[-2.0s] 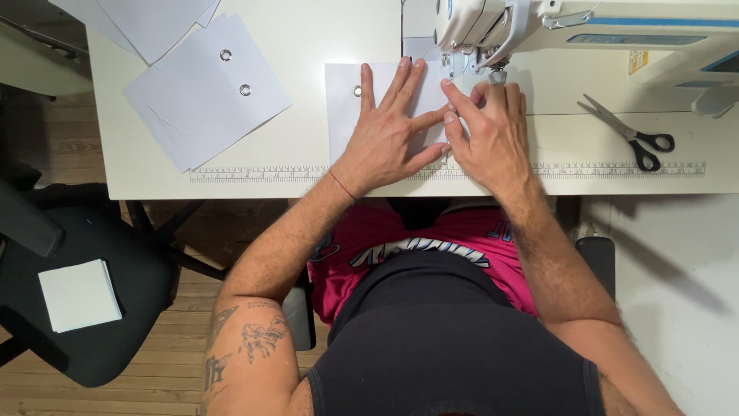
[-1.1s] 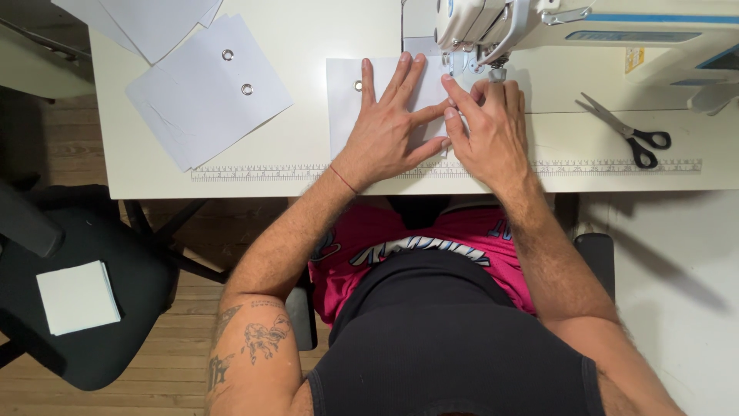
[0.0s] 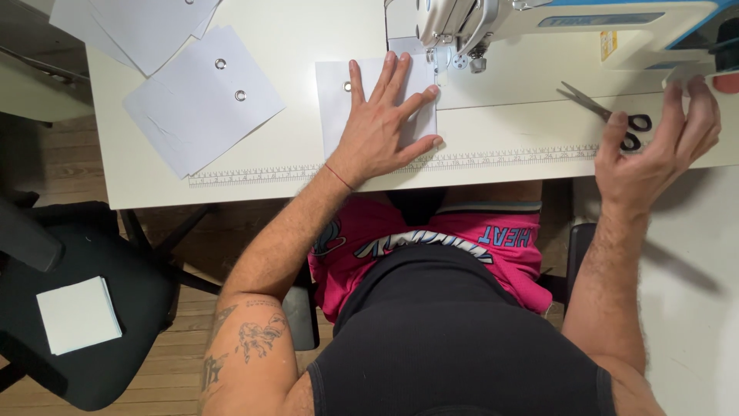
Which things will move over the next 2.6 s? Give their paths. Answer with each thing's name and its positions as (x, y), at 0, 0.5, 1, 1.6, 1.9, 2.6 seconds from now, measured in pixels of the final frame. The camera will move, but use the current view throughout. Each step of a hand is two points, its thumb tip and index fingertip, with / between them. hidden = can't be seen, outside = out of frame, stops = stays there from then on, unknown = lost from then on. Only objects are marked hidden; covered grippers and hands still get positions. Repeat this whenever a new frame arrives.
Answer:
white fabric square with two eyelets: (376, 110) (377, 105) (377, 106) (375, 93) (375, 83) (371, 62)
left hand: (442, 141)/(436, 93) (443, 135)/(436, 87) (442, 137)/(438, 88) (444, 123)/(410, 47) (442, 115)/(411, 38) (439, 92)/(418, 46)
right hand: (622, 111)/(669, 83) (634, 108)/(665, 81) (626, 111)/(668, 79) (624, 109)/(669, 77) (622, 109)/(670, 75) (536, 127)/(560, 101)

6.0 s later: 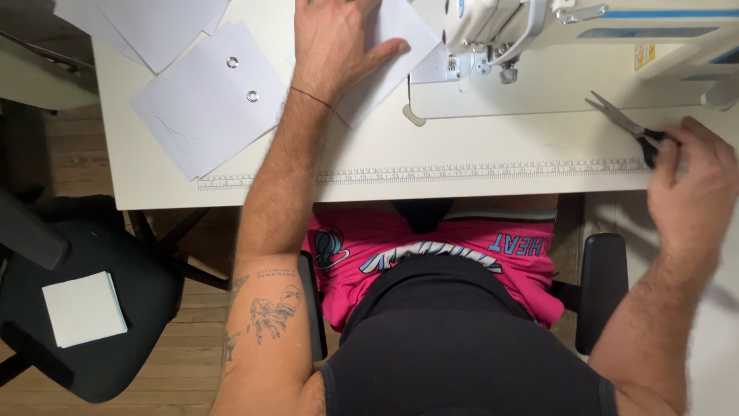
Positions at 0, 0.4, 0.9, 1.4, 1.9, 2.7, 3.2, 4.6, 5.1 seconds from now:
white fabric square with two eyelets: (369, 58) (359, 90) (371, 115) (371, 116) (373, 116) (348, 101) hidden outside outside
white fabric square with two eyelets: (211, 99) (211, 99) (211, 99) (211, 99) (211, 99) (211, 99) (211, 99) (215, 98) (277, 144)
black-handled scissors: (641, 133) (624, 146) (476, 189) (432, 105) (421, 93) (451, 153) (496, 156) (524, 163) (524, 163)
left hand: (407, 46)/(370, 2) (397, 64)/(335, 16) (389, 89)/(366, 66) (382, 57)/(374, 70) (380, 49)/(330, 60) (325, 46)/(327, 41) unknown
right hand: (671, 144)/(668, 130) (636, 167)/(651, 149) (481, 204)/(468, 214) (441, 115)/(432, 142) (431, 109)/(425, 134) (460, 155)/(452, 167) (529, 171)/(532, 158) unknown

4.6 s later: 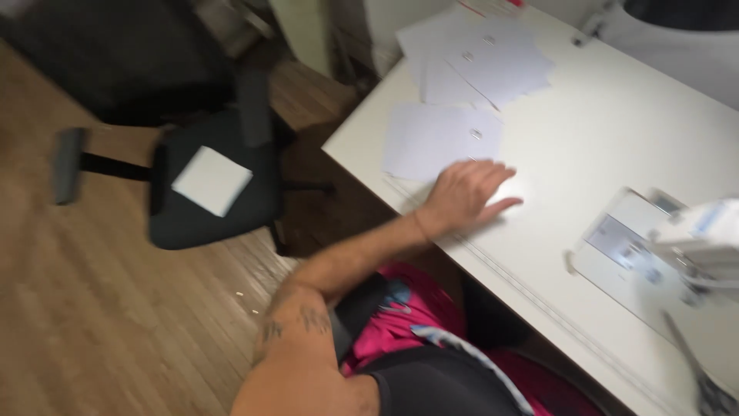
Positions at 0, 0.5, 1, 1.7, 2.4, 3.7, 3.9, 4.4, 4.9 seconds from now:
white fabric square with two eyelets: (445, 144) (451, 206) (385, 314) (344, 406) (338, 373) (445, 336) (435, 285) (496, 305) (516, 303)
left hand: (517, 204)/(509, 172) (428, 250)/(426, 223) (356, 265)/(354, 266) (290, 392)/(318, 364) (179, 361)/(136, 338) (408, 292)/(416, 274) (417, 247)/(428, 235) (468, 259)/(466, 258) (492, 273)/(491, 269)

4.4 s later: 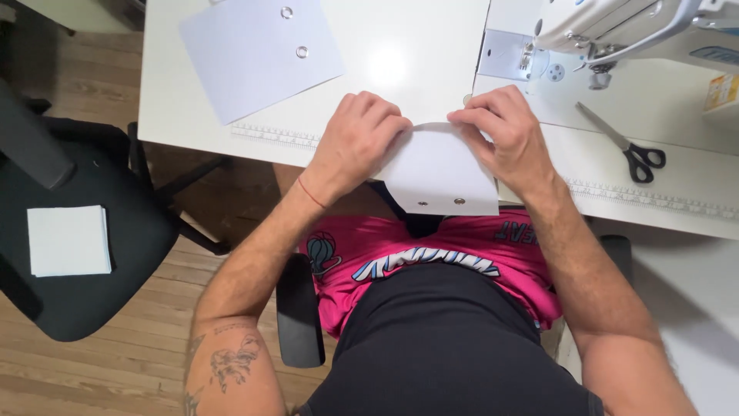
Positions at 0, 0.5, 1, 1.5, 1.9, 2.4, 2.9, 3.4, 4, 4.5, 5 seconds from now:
white fabric square with two eyelets: (439, 169) (459, 171) (475, 173) (474, 168) (474, 172) (468, 161) (472, 164) (469, 168) (471, 175) (474, 172) (473, 163)
left hand: (405, 126)/(403, 126) (433, 136)/(433, 132) (458, 152)/(466, 123) (474, 166)/(491, 127) (467, 167)/(485, 134) (466, 154)/(500, 124) (469, 177)/(497, 123) (489, 181)/(507, 126) (506, 204)/(510, 130) (504, 193)/(490, 122) (519, 196)/(542, 129)
right hand: (458, 118)/(452, 117) (489, 121)/(485, 124) (512, 130)/(512, 132) (524, 169)/(526, 167) (533, 169)/(532, 165) (539, 167)/(536, 166) (538, 172)/(535, 168) (541, 177)/(535, 169) (543, 201)/(533, 171) (534, 210)/(532, 174) (524, 238)/(535, 202)

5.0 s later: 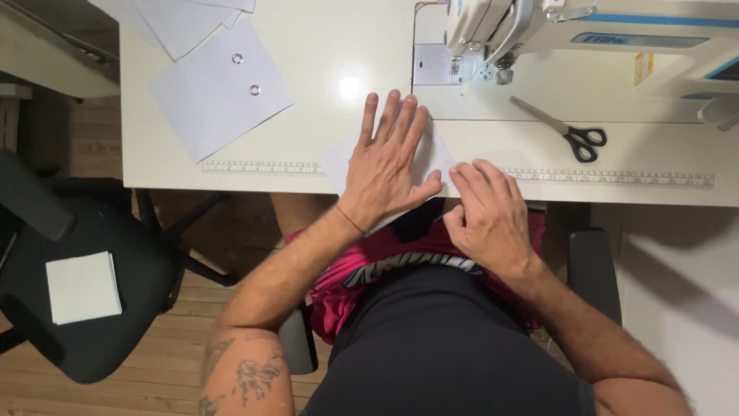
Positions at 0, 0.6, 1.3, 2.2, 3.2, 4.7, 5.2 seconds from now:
white fabric square with two eyelets: (387, 165) (394, 132) (396, 115) stops
left hand: (439, 174)/(427, 110) (444, 165)/(445, 112) (456, 146)/(456, 88) (452, 142)/(459, 84) (452, 144)/(459, 82) (454, 121)/(460, 83) (458, 127)/(460, 83)
right hand: (461, 206)/(452, 172) (445, 205)/(447, 175) (444, 192)/(445, 173) (441, 190)/(445, 169) (440, 192)/(445, 166) (440, 191)/(445, 156) (537, 168)/(572, 131)

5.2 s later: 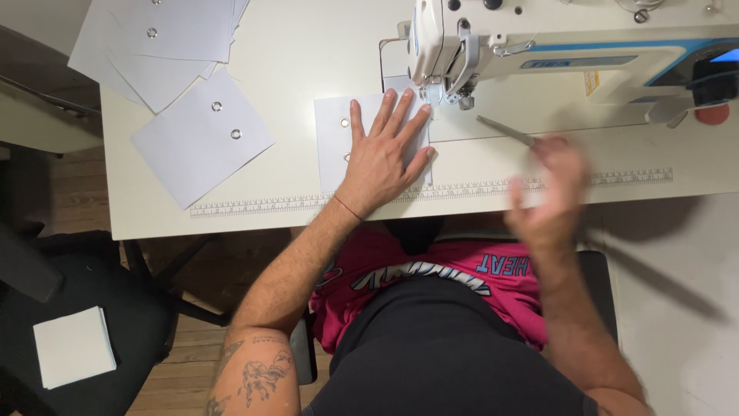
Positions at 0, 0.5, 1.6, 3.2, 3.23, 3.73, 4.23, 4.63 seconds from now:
white fabric square with two eyelets: (374, 142) (373, 140) (369, 118) (359, 72) (359, 71) (361, 61) stops
left hand: (432, 148)/(429, 108) (432, 146)/(429, 104) (433, 126)/(404, 71) (417, 97)/(407, 43) (417, 97)/(407, 43) (415, 89)/(410, 37) (410, 83)/(413, 34) (414, 94)/(410, 48)
right hand: (509, 179)/(535, 142) (591, 144)/(612, 125) (407, 195)/(427, 154) (404, 146)/(424, 108) (404, 145)/(424, 108) (563, 116)/(606, 87) (585, 140)/(630, 108) (587, 139)/(632, 108)

